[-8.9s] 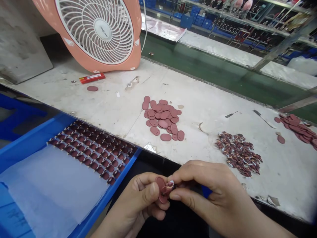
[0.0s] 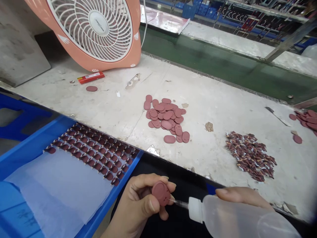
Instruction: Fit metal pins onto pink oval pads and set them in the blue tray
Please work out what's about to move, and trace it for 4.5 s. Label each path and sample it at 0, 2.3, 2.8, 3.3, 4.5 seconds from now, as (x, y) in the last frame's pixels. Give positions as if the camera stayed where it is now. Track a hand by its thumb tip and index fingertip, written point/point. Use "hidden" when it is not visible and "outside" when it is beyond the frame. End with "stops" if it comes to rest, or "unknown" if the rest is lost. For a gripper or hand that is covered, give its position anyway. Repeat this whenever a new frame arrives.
pink oval pad: (161, 194) hidden hidden (179, 212) (172, 212)
small figure-shaped pin: hidden hidden (243, 131) (218, 208) (180, 218)

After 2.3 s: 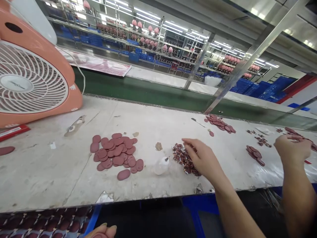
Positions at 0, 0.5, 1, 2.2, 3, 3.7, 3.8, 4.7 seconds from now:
pink oval pad: hidden hidden outside outside outside outside outside (99, 223)
small figure-shaped pin: hidden (181, 143) (147, 233) outside outside outside outside outside
right hand: (183, 147)/(181, 142) (180, 142)/(181, 140) outside/(141, 235) outside outside outside outside outside/(99, 233)

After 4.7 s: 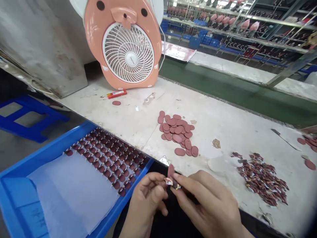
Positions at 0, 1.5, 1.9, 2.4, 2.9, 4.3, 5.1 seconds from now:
pink oval pad: (171, 172) hidden hidden hidden (191, 212) outside (194, 232)
small figure-shaped pin: (173, 183) (226, 216) outside outside (220, 198) (227, 231) (206, 227)
left hand: (162, 184)/(165, 178) (150, 200)/(156, 193) (166, 174)/(167, 166) (166, 176)/(168, 168) (191, 206)/(189, 225) (190, 237)/(199, 230) (191, 225)/(197, 230)
right hand: (178, 188)/(175, 179) (227, 209)/(227, 208) (251, 236)/(251, 237) (254, 234)/(261, 236) (220, 204)/(222, 196) outside/(224, 228) outside/(201, 228)

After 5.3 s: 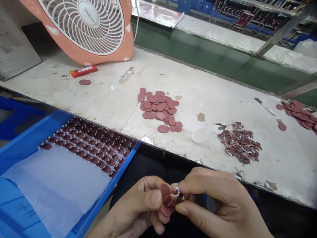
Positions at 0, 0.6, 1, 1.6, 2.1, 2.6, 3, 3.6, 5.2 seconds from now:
pink oval pad: (166, 200) (165, 194) (163, 192) (162, 189) (154, 190) (134, 194) (130, 193) (126, 162) (53, 153)
small figure-shaped pin: (175, 196) (174, 194) (171, 194) (170, 192) (162, 196) (140, 189) (128, 192) (129, 171) (44, 155)
left hand: (162, 193)/(169, 197) (162, 190)/(169, 195) (163, 188)/(169, 191) (160, 185)/(167, 188) (151, 188)/(159, 187) (131, 183)/(145, 182) (130, 184)/(147, 182) (125, 163)/(142, 163) (51, 155)/(46, 153)
right hand: (177, 206)/(169, 198) (176, 200)/(169, 196) (174, 197)/(171, 198) (176, 193)/(169, 196) (166, 197)/(157, 192) (160, 185)/(143, 180) (142, 196)/(131, 185) (141, 173)/(131, 167) unknown

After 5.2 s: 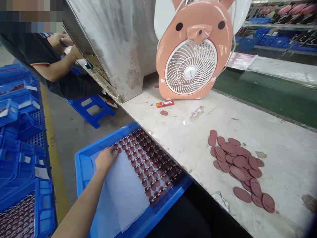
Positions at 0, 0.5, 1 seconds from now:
pink oval pad: (118, 150) (118, 150) (147, 154)
small figure-shaped pin: (114, 149) (116, 148) (145, 152)
left hand: (118, 152)/(116, 148) (120, 148)/(116, 147) (196, 179)/(205, 173)

